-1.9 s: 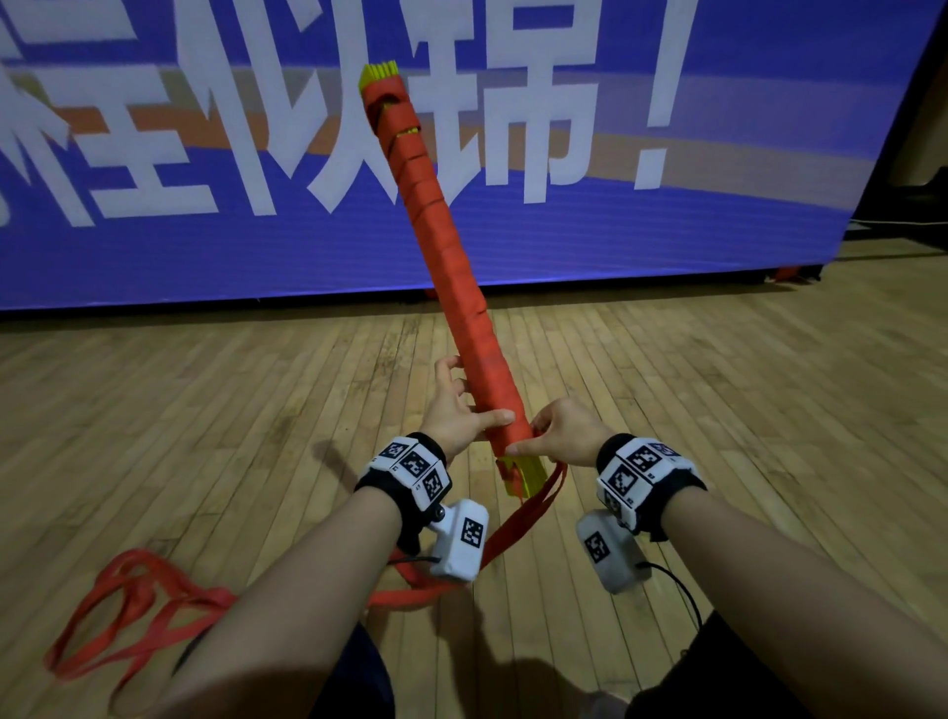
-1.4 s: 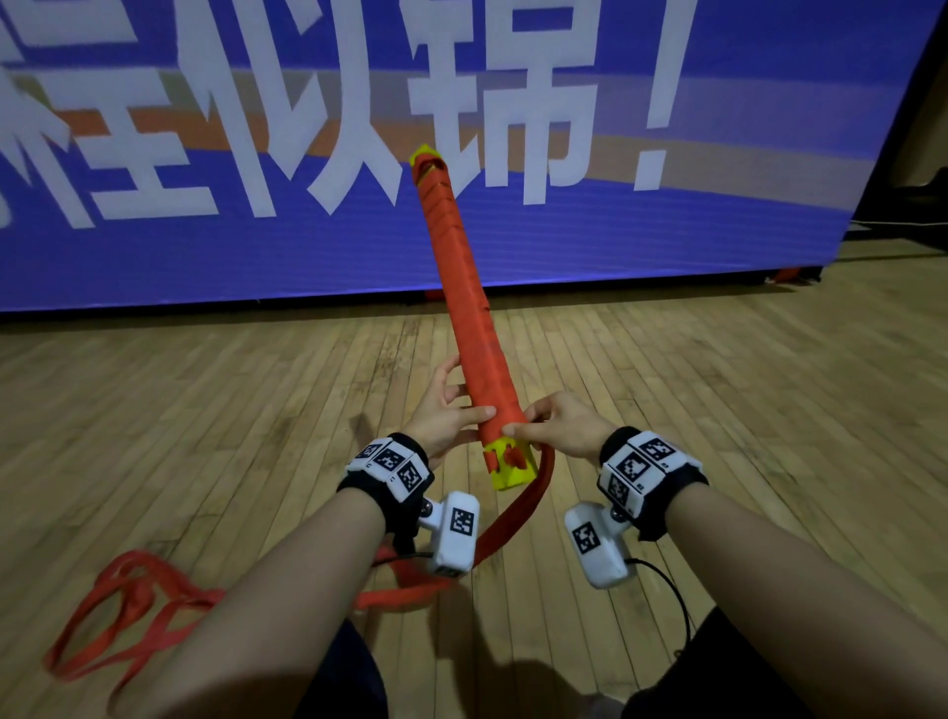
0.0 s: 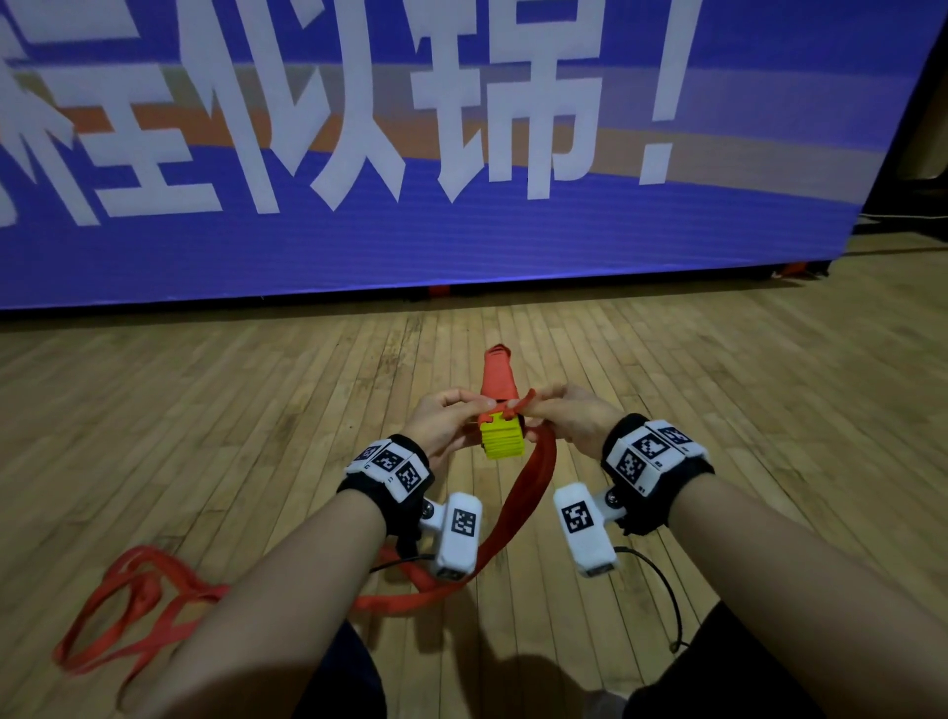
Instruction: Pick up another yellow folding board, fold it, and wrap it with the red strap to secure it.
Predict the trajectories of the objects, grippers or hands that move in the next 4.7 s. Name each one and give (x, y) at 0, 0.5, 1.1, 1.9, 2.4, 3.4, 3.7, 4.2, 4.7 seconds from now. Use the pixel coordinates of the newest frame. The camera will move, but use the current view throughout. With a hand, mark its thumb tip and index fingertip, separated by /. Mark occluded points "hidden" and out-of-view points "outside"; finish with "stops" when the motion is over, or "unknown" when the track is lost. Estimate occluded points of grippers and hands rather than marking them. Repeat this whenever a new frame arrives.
yellow folding board bundle wrapped in red: (499, 393) (496, 415) (510, 462) (500, 452) (496, 451) stops
long red strap: (508, 522) (503, 516) (490, 545) (484, 516) (485, 508) (466, 504) (475, 496) stops
left hand: (493, 405)/(488, 403) (490, 398)/(494, 406) (492, 379)/(512, 397) (492, 376)/(482, 363) (507, 391)/(486, 368) (479, 384)/(482, 371) (495, 384)/(480, 363) (477, 380)/(471, 364) (472, 377)/(465, 367)
right hand: (505, 402)/(522, 408) (513, 398)/(505, 403) (526, 395)/(516, 404) (517, 418)/(504, 396) (507, 399)/(498, 414) (505, 396)/(498, 393) (506, 400)/(498, 396) (516, 402)/(505, 404) (509, 411)/(494, 412)

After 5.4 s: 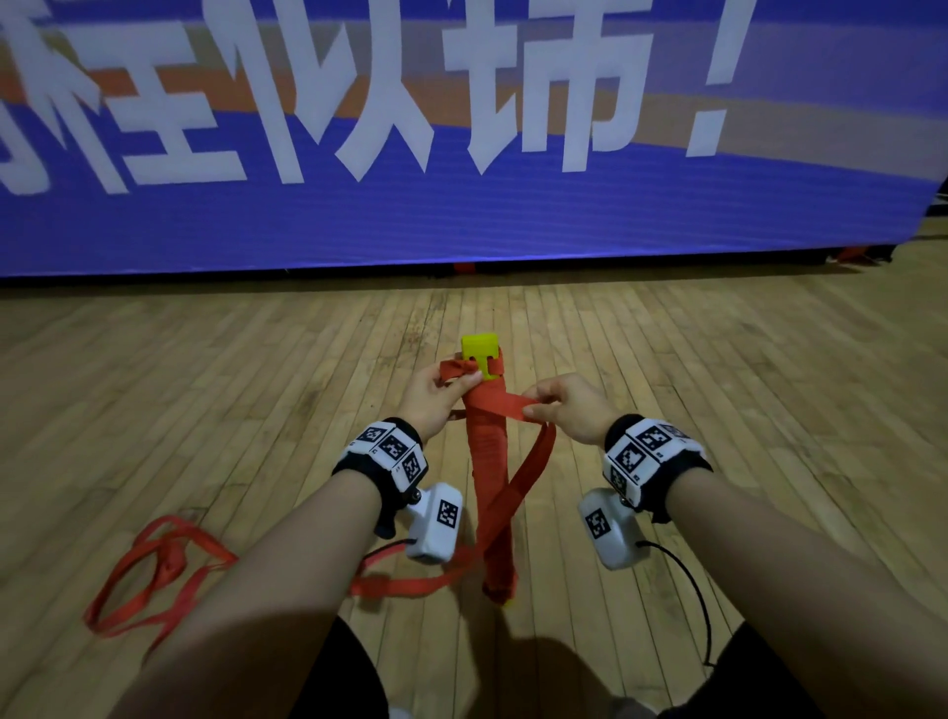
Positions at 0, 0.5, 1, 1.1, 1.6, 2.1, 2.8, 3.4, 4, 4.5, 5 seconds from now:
yellow folding board bundle wrapped in red: (489, 461) (471, 463) (460, 463) (460, 462) (464, 459) (460, 453) (458, 453) (448, 452) (441, 451) stops
long red strap: (498, 519) (479, 514) (467, 515) (468, 513) (471, 510) (465, 506) (473, 499) (465, 500) stops
left hand: (477, 372)/(476, 362) (455, 372)/(459, 373) (469, 383)/(452, 375) (463, 381)/(449, 372) (458, 381)/(457, 372) (465, 383)/(455, 372) (456, 380)/(439, 369) (436, 372)/(416, 362) (425, 373)/(419, 365) (418, 372)/(414, 362) (418, 370)/(413, 351)
right hand: (523, 408)/(515, 410) (493, 407)/(478, 396) (474, 412)/(466, 404) (479, 415)/(465, 400) (482, 412)/(475, 377) (478, 408)/(476, 372) (486, 426)/(485, 407) (469, 398)/(462, 405) (480, 411)/(484, 398) (485, 403)/(479, 400) (495, 396)/(486, 398)

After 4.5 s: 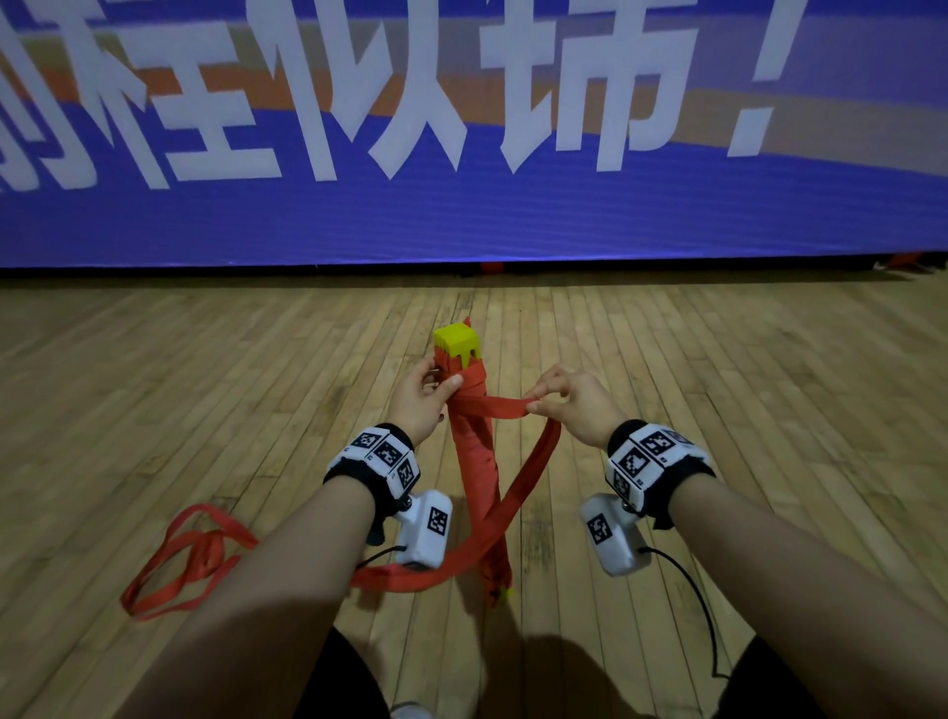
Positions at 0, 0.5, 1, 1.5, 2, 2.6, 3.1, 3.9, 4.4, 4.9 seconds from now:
yellow folding board bundle wrapped in red: (476, 455) (475, 450) (447, 412) (338, 433) (314, 514) (386, 509) (382, 518) (367, 526) (359, 532) (356, 536)
long red strap: (507, 513) (505, 511) (486, 541) (442, 587) (424, 590) (438, 552) (430, 552) (417, 556) (406, 557) (398, 559)
left hand: (457, 374)/(452, 363) (456, 371)/(451, 352) (428, 338)/(422, 314) (324, 356)/(309, 328) (277, 416)/(279, 390) (351, 420)/(357, 400) (364, 436)/(345, 412) (355, 438)/(322, 418) (329, 449)/(314, 424) (334, 447)/(314, 428)
right hand: (524, 407)/(518, 404) (534, 401)/(524, 402) (500, 406)/(488, 406) (400, 437)/(389, 439) (374, 450)/(361, 453) (400, 437)/(399, 437) (394, 442)/(398, 441) (370, 463)/(373, 462) (361, 475)/(350, 436) (355, 477)/(350, 441)

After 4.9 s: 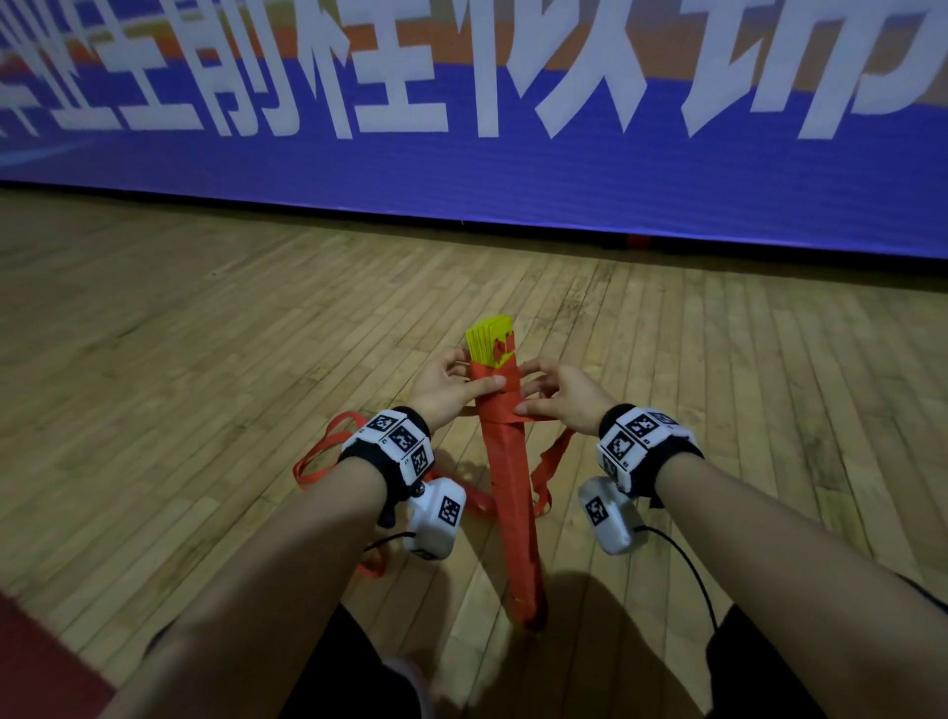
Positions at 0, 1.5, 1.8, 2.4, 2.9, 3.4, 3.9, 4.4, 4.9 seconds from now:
yellow folding board bundle wrapped in red: (508, 461) (497, 465) (494, 467) (485, 465) (484, 463) (502, 447) (516, 441) stops
long red strap: (542, 491) (533, 483) (535, 486) (520, 490) (521, 482) (536, 474) (545, 470) stops
left hand: (503, 378)/(485, 359) (514, 391)/(482, 363) (496, 392)/(472, 363) (500, 388)/(471, 362) (503, 399)/(478, 369) (500, 400)/(493, 371) (526, 390)/(490, 372) (520, 381)/(490, 366) (527, 394)/(493, 366)
right hand: (515, 409)/(512, 377) (504, 418)/(505, 385) (508, 421)/(501, 391) (494, 422)/(490, 386) (494, 422)/(496, 387) (508, 422)/(505, 383) (518, 410)/(529, 379) (524, 415)/(528, 381) (520, 415)/(530, 386)

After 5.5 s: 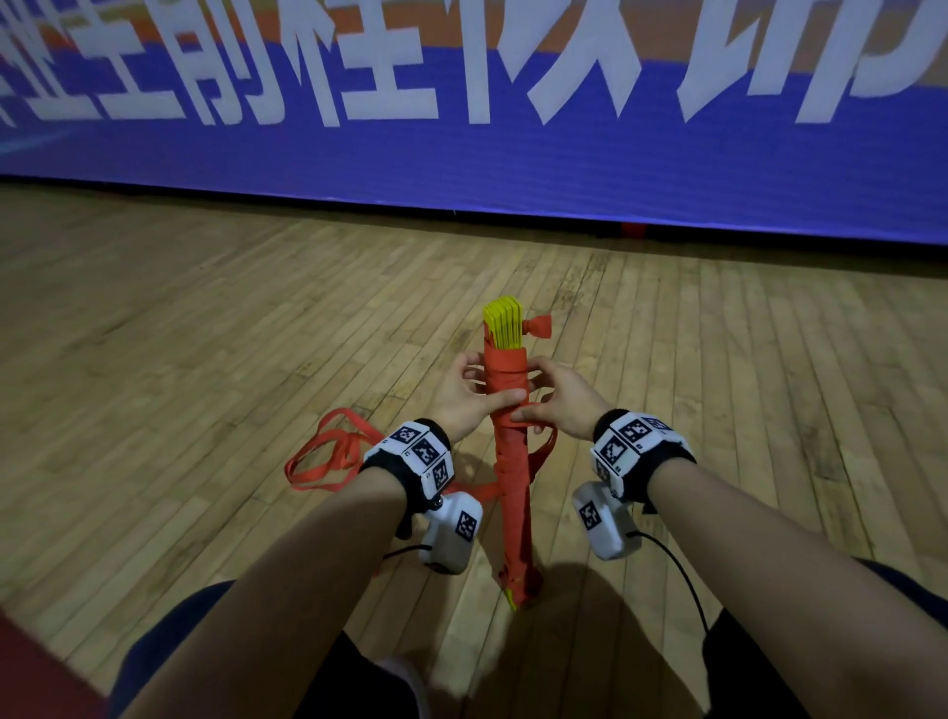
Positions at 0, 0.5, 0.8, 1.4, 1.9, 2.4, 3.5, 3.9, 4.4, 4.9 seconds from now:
yellow folding board bundle wrapped in red: (511, 443) (503, 449) (501, 449) (493, 453) (486, 454) (485, 454) (479, 452) (470, 453) stops
long red strap: (538, 460) (533, 462) (531, 461) (528, 466) (523, 470) (520, 472) (513, 476) (504, 477) stops
left hand: (527, 395)/(493, 363) (501, 399)/(485, 367) (513, 398)/(486, 364) (491, 394)/(484, 373) (495, 398)/(465, 371) (510, 401)/(463, 375) (482, 416)/(460, 382) (500, 409)/(460, 380) (474, 413)/(465, 387) (480, 409)/(458, 383)
right hand: (509, 416)/(512, 370) (509, 422)/(508, 376) (502, 424)/(506, 380) (503, 420)/(499, 384) (496, 424)/(497, 385) (486, 427)/(502, 398) (479, 437)/(482, 397) (468, 439)/(476, 397) (477, 446)/(474, 408) (470, 451)/(478, 403)

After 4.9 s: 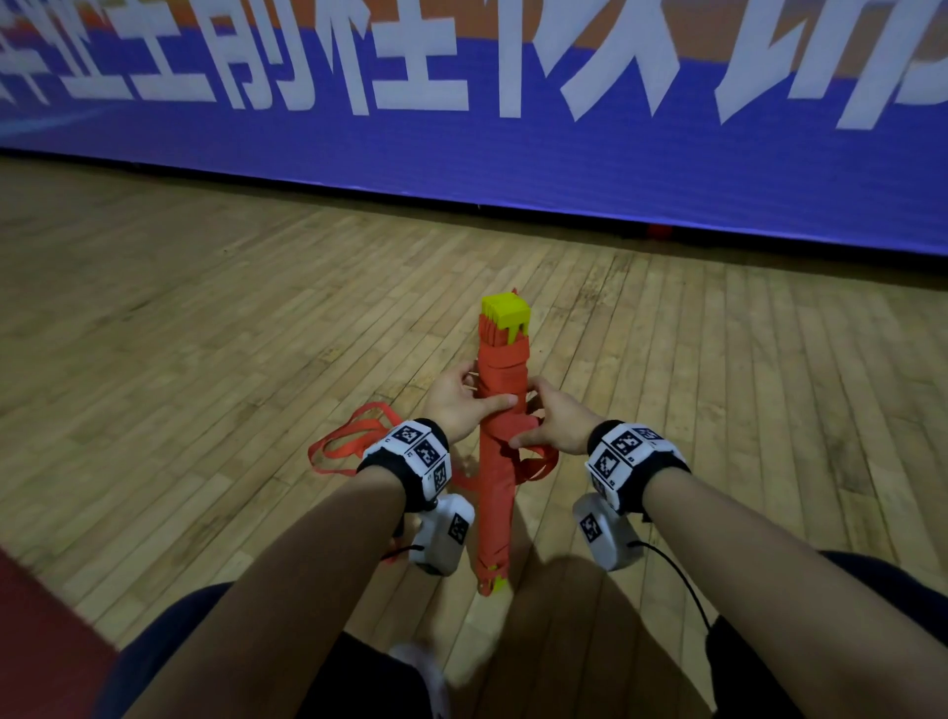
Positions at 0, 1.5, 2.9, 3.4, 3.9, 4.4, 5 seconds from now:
yellow folding board bundle wrapped in red: (499, 439) (490, 437) (498, 434) (498, 432) (520, 437) (505, 436) (507, 428)
long red strap: (536, 468) (532, 467) (538, 452) (539, 450) (560, 441) (549, 435) (547, 426)
left hand: (518, 400)/(496, 373) (500, 394)/(480, 371) (496, 396)/(488, 373) (519, 402)/(491, 384) (514, 382)/(506, 369) (524, 363)/(500, 347) (523, 347)/(511, 336)
right hand: (505, 442)/(512, 394) (513, 429)/(529, 426) (524, 417)/(511, 397) (521, 416)/(513, 397) (529, 408)/(523, 402) (523, 395)/(527, 403) (538, 390)/(539, 394)

